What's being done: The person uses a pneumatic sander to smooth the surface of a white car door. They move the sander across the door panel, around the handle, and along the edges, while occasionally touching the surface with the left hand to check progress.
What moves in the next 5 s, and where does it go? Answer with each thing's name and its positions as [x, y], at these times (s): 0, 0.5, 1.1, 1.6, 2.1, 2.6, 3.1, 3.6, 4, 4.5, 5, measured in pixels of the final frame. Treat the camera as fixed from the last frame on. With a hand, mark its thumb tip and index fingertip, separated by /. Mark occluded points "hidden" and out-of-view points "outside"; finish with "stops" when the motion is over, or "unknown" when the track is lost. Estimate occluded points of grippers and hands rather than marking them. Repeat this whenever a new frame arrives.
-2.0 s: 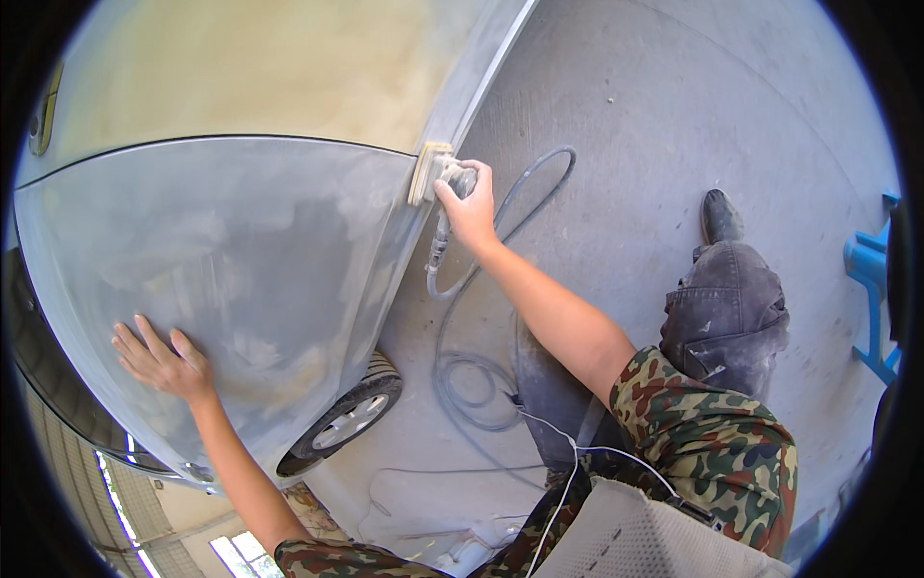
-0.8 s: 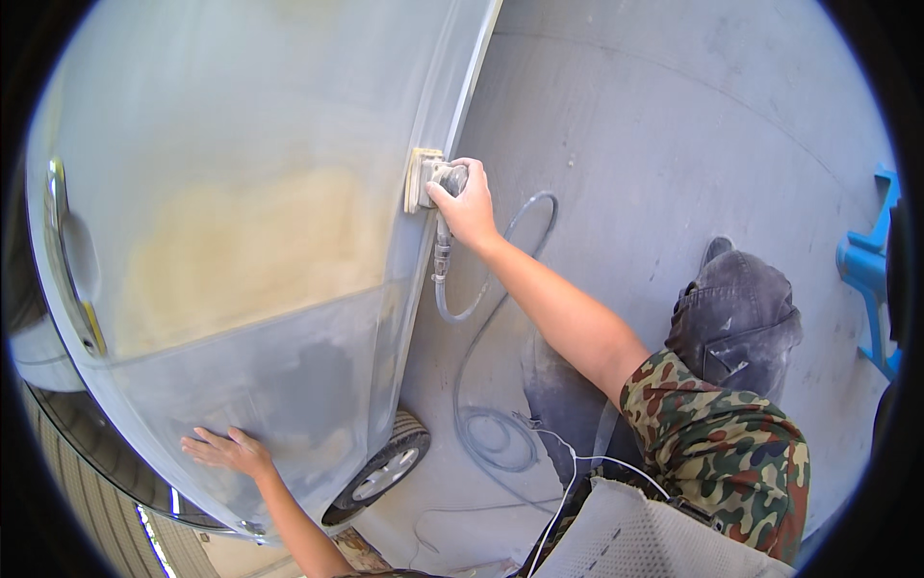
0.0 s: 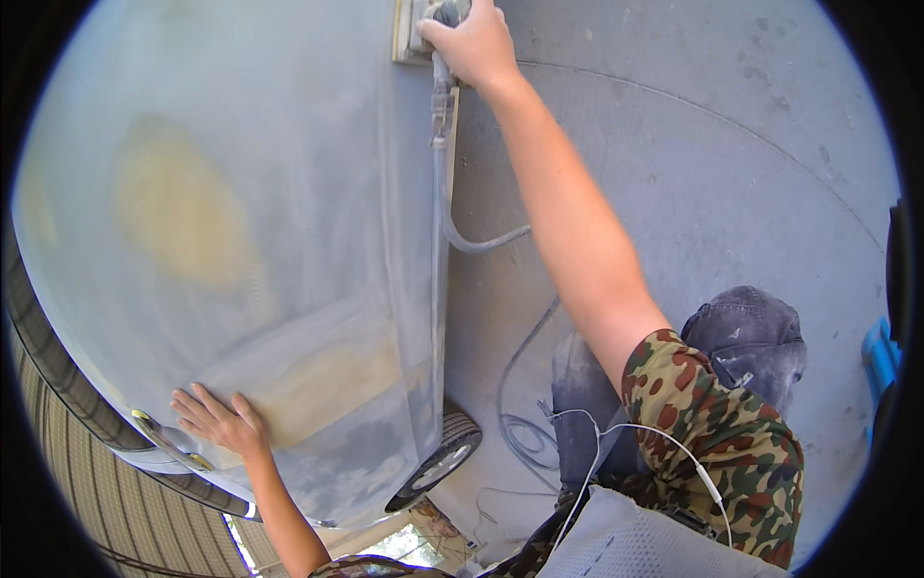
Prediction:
pneumatic sander with rectangular pad: [423, 26] [404, 215] [466, 162] [457, 131] [490, 58] [546, 15] [462, 183] [481, 62] [486, 83] [445, 128] [483, 27]
long gray air hose: [504, 379] [504, 379] [464, 379] [460, 323] stops
left hand: [232, 393]/[189, 381] [337, 319]/[314, 279] [477, 432]/[474, 452] [308, 510]/[272, 494] [214, 512]/[156, 486] [161, 463]/[91, 427] [111, 329]/[65, 303] [94, 273]/[53, 248] [90, 243]/[53, 217] [72, 217]/[40, 194] [79, 203]/[46, 181]
right hand: [424, 32]/[461, 7] [398, 234]/[425, 196] [463, 163]/[490, 140] [459, 134]/[478, 107] [489, 47]/[505, 39] outside/[554, 2] [470, 170]/[481, 166] [477, 73]/[514, 58] [480, 92]/[512, 79] [454, 112]/[459, 125] [496, 18]/[489, 27]

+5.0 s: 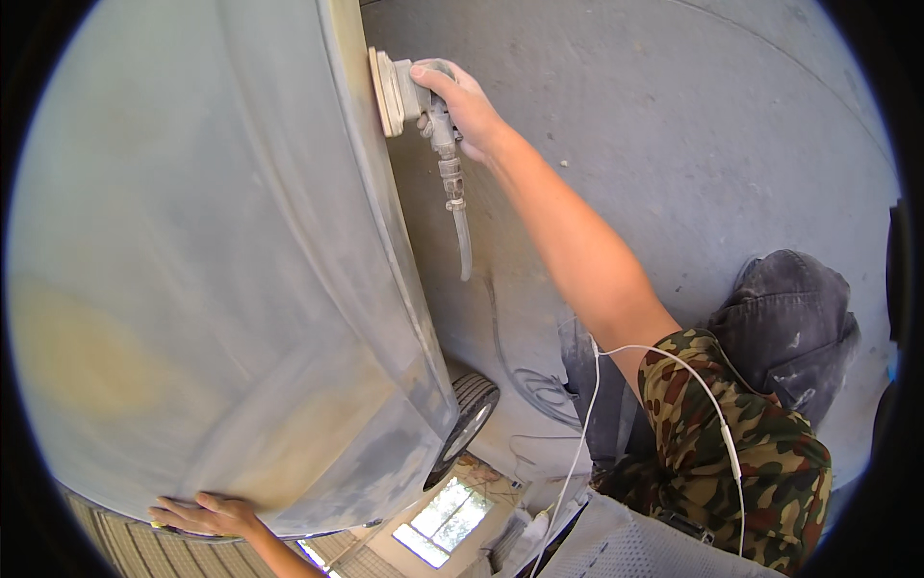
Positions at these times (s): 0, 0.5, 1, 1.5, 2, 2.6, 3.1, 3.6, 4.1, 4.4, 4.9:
pneumatic sander with rectangular pad: [407, 92] [385, 157] hidden outside outside outside [412, 230] [364, 62] [392, 171] [356, 28] [346, 47]
right hand: [416, 79]/[413, 81] [380, 108]/[380, 132] unknown

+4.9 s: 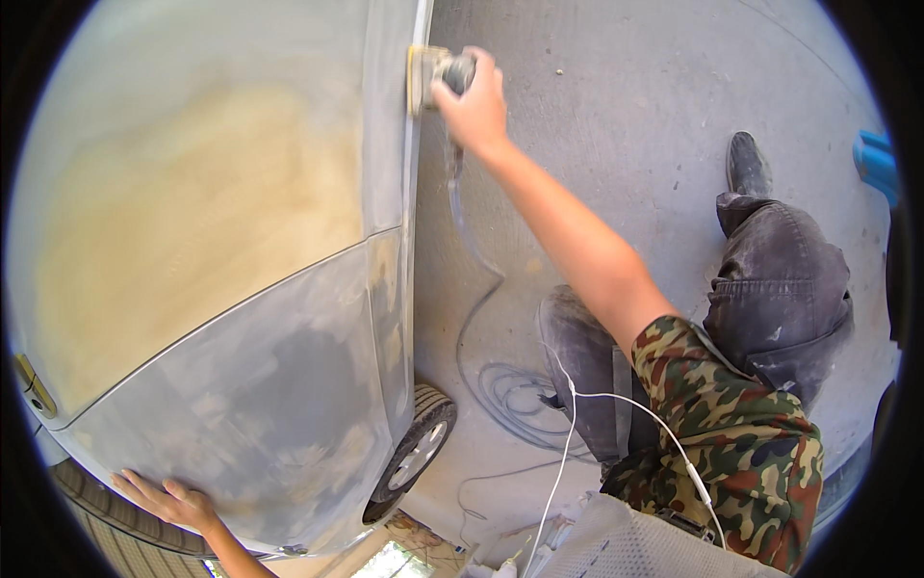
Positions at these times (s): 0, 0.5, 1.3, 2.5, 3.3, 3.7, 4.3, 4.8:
pneumatic sander with rectangular pad: [436, 79] [451, 42] [445, 131] [413, 240] [423, 223] [429, 120] [433, 146] [426, 283]
left hand: [164, 482]/[122, 468] [161, 501]/[118, 487] [164, 510]/[123, 497] unknown
right hand: [437, 86]/[470, 55] [446, 55]/[477, 20] [443, 150]/[473, 109] [403, 264]/[417, 228] [436, 212]/[440, 210] [442, 115]/[451, 108] [446, 128]/[441, 139] [435, 264]/[431, 272]

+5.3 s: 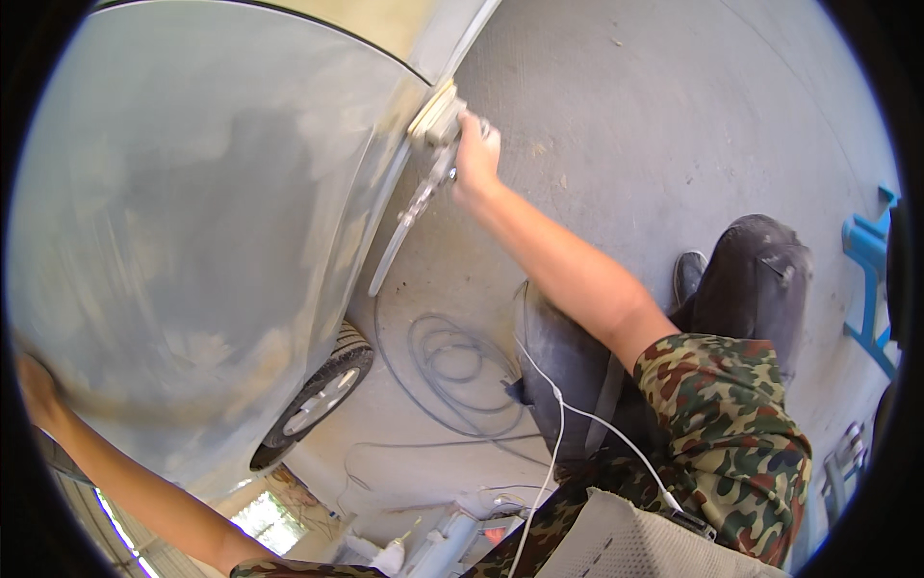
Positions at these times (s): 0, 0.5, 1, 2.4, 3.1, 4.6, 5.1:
pneumatic sander with rectangular pad: [443, 121] [440, 129] [464, 87] [503, 55] [498, 70] [387, 245] [375, 271]
long gray air hose: [385, 361] [385, 361] [385, 361] [385, 361] [385, 361] [408, 389] [410, 403]
right hand: [464, 112]/[467, 119] [456, 124]/[464, 134] [481, 77]/[487, 91] [518, 55]/[526, 66] [522, 61]/[512, 72] [393, 235]/[394, 236] [380, 263]/[372, 262]

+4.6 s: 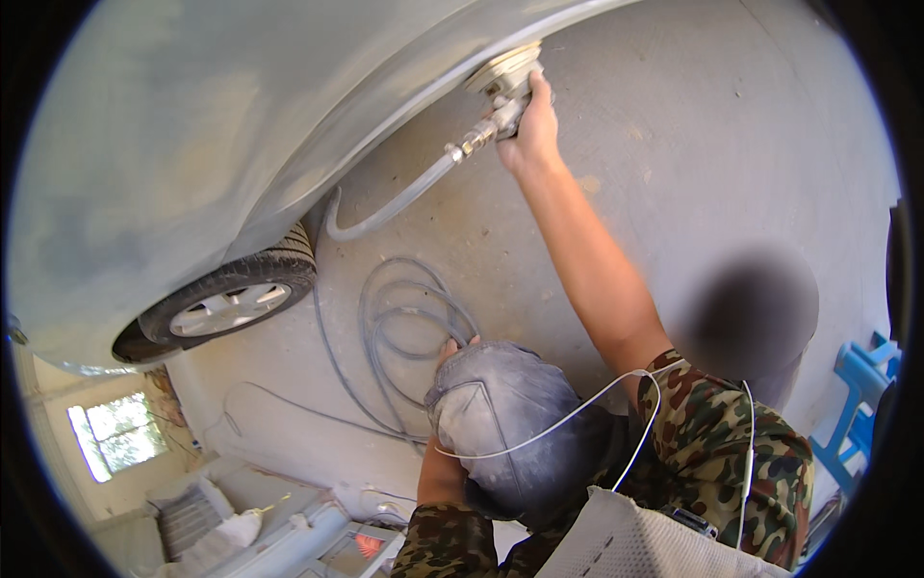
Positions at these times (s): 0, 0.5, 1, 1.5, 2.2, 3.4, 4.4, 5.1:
pneumatic sander with rectangular pad: [510, 84] [466, 108] [520, 45] outside outside outside [602, 24] [576, 59]
long gray air hose: [368, 321] [344, 351] [313, 341] [417, 191] [396, 261] [438, 195] [357, 250] [392, 288]
left hand: [476, 345]/[464, 350] [417, 352]/[410, 365] [366, 347]/[357, 354] [535, 258]/[543, 262] [424, 320]/[405, 334] [520, 266]/[505, 287] [394, 330]/[388, 351] [445, 383]/[436, 412]
right hand: [534, 72]/[520, 81] [490, 95]/[471, 95] [536, 41]/[524, 45] outside/[654, 9] outside/[649, 16] outside/[674, 17] [618, 27]/[617, 46] [601, 50]/[583, 55]

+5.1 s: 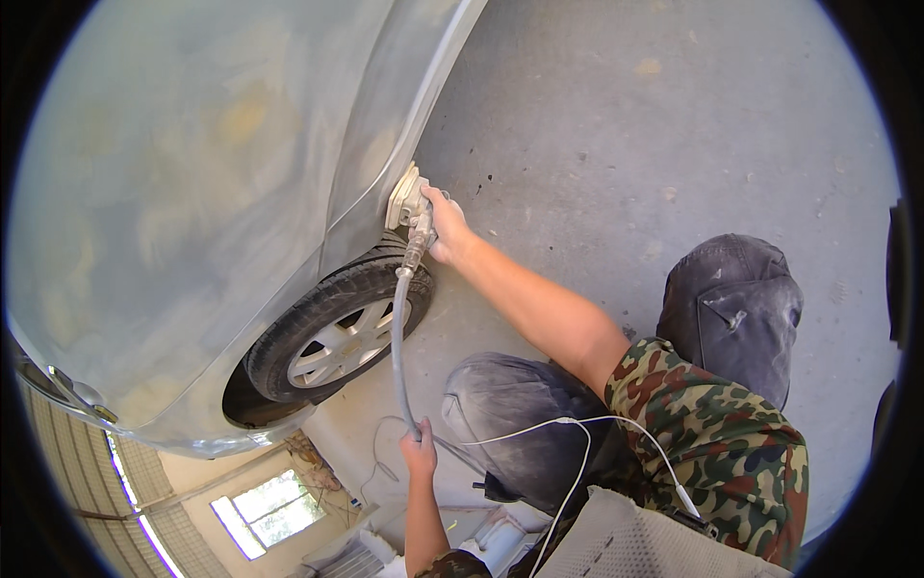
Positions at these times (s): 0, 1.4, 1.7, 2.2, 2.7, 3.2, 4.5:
pneumatic sander with rectangular pad: [411, 202] [499, 113] [403, 100] [380, 262] [392, 207] [376, 248] [389, 194]
long gray air hose: [397, 368] [440, 355] [366, 325] [409, 392] [390, 371] [355, 395] [370, 359]
left hand: [424, 419]/[425, 435] [445, 404]/[438, 415] [366, 361]/[368, 378] [396, 425]/[397, 438] [390, 405]/[392, 420] [365, 417]/[371, 435] [377, 384]/[379, 401]
right hand: [425, 178]/[419, 188] [514, 99]/[506, 102] [419, 90]/[421, 99] [388, 242]/[379, 257] [404, 197]/[393, 205] [388, 234]/[375, 242] [388, 202]/[410, 192]

